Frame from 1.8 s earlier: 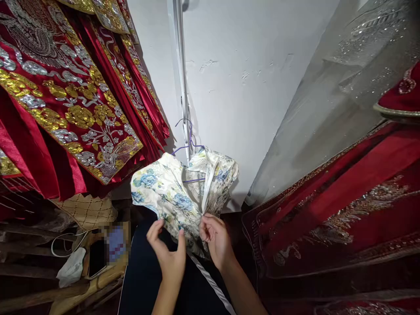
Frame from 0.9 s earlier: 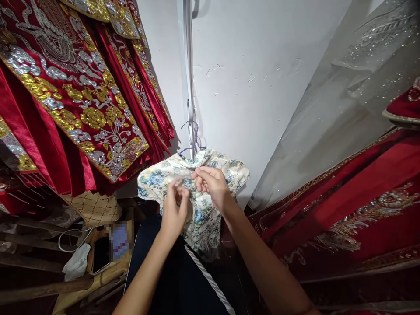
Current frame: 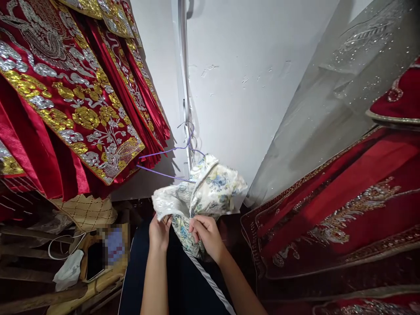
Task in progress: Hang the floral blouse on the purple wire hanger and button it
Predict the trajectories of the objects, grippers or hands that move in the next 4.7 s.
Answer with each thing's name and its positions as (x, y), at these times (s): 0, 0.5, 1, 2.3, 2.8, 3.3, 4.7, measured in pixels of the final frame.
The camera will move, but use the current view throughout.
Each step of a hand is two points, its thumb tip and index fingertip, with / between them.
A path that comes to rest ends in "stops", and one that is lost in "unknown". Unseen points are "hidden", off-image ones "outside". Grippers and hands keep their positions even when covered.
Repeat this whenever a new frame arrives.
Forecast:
floral blouse: (198, 199) (211, 241) (201, 209) (207, 204) (205, 198) (213, 194) (192, 193)
purple wire hanger: (184, 162) (184, 162) (184, 162) (201, 158) (193, 158) (204, 145) (186, 146)
left hand: (162, 209)/(165, 207) (211, 218)/(217, 214) (178, 216)/(174, 226) (164, 165)/(169, 163) (161, 166)/(164, 160) (162, 151)/(160, 146) (188, 202)/(190, 185)
right hand: (191, 221)/(192, 235) (217, 194)/(198, 210) (213, 170)/(209, 164) (248, 173)/(244, 164) unknown

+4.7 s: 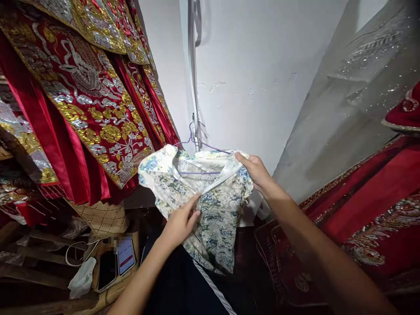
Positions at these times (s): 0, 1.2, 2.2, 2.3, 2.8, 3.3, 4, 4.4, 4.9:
floral blouse: (202, 203) (199, 202) (202, 207) (202, 208) (206, 198) (227, 208) (203, 216) (191, 238) (220, 253)
purple wire hanger: (196, 157) (196, 168) stops
left hand: (199, 212)/(200, 194) (215, 231)/(204, 225) (198, 181)/(188, 177) (197, 183)/(187, 178) (199, 202)/(200, 190) (194, 184)/(189, 192) (181, 197)/(176, 179) (169, 234)/(161, 213) (195, 227)/(202, 211)
right hand: (235, 154)/(234, 164) (212, 242)/(211, 236) (204, 179)/(198, 177) (200, 178)/(198, 182) (226, 147)/(225, 149) (288, 171)/(286, 171) (235, 218)/(239, 218) (208, 214)/(200, 218) (211, 216)/(208, 230)

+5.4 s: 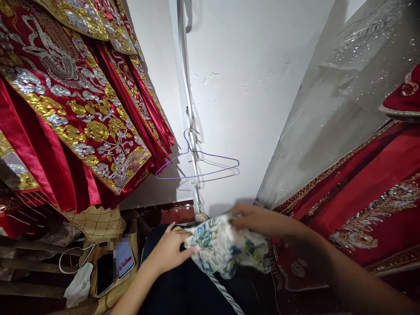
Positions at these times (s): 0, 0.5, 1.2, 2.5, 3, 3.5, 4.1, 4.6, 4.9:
floral blouse: (222, 245) (193, 219) (206, 218) (210, 216) (217, 202) (214, 203) (216, 256) (200, 209) (193, 197)
purple wire hanger: (196, 164) (196, 164) (210, 168) (210, 164) (205, 160) (200, 161) (171, 196) (207, 168) (196, 157)
left hand: (197, 247)/(191, 248) (161, 221)/(162, 215) (165, 183)/(169, 185) (177, 174)/(179, 172) (164, 174)/(165, 177) (165, 179)/(168, 170) (173, 174)/(184, 183) (166, 194)/(181, 196) (183, 212)/(180, 204)

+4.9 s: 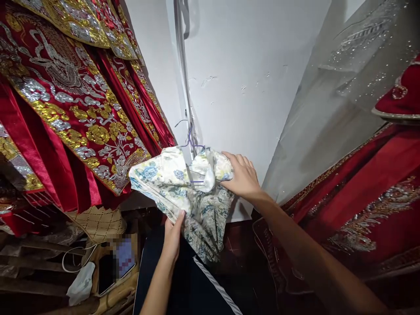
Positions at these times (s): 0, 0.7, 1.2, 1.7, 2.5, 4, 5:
floral blouse: (192, 198) (190, 200) (198, 195) (197, 198) (194, 202) (214, 245) (197, 209)
purple wire hanger: (194, 159) (194, 161) (194, 161) (194, 161) (194, 161) (194, 161) (215, 159)
left hand: (182, 213)/(179, 205) (184, 225)/(183, 221) (206, 235)/(195, 223) (209, 230)/(211, 234) (138, 191)/(143, 194) unknown
right hand: (224, 179)/(225, 153) (202, 215)/(207, 229) (206, 233)/(204, 248) (209, 162)/(205, 169) (205, 216)/(205, 231) (202, 225)/(200, 223) (225, 182)/(226, 186)

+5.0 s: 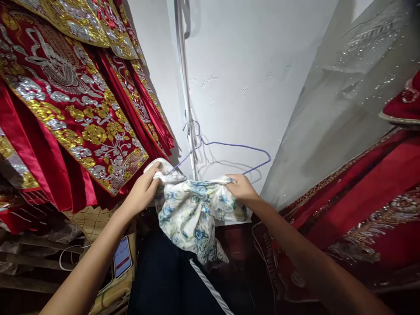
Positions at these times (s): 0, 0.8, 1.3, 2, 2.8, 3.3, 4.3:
floral blouse: (194, 212) (210, 202) (210, 205) (199, 242) (190, 213) (198, 204) (199, 202)
purple wire hanger: (213, 161) (200, 157) (198, 159) (176, 193) (170, 172) (192, 161) (190, 169)
left hand: (161, 176)/(166, 172) (156, 164)/(156, 165) (159, 170)/(159, 174) (189, 190)/(188, 186) (155, 179)/(149, 171) (200, 221)/(197, 227) (197, 194)/(187, 192)
right hand: (223, 185)/(224, 189) (244, 162)/(244, 164) (248, 162)/(236, 164) (208, 285)/(199, 278) (222, 160)/(220, 169) (244, 157)/(243, 165) (207, 236)/(210, 243)

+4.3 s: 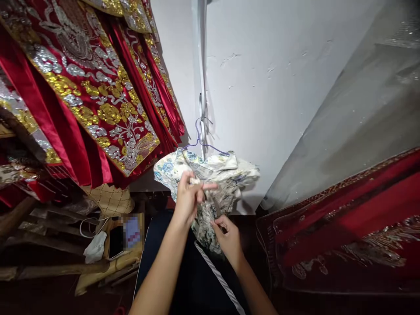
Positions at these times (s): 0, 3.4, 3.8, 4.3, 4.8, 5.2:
floral blouse: (209, 191) (183, 212) (196, 211) (221, 239) (215, 229) (201, 205)
left hand: (208, 182)/(197, 179) (179, 210)/(175, 201) (218, 240)/(213, 213) (202, 227)/(203, 234) (191, 234)/(181, 232) (162, 194)/(165, 198)
right hand: (213, 223)/(216, 230) (204, 216)/(202, 241) (197, 191)/(191, 192) (208, 228)/(192, 212) unknown

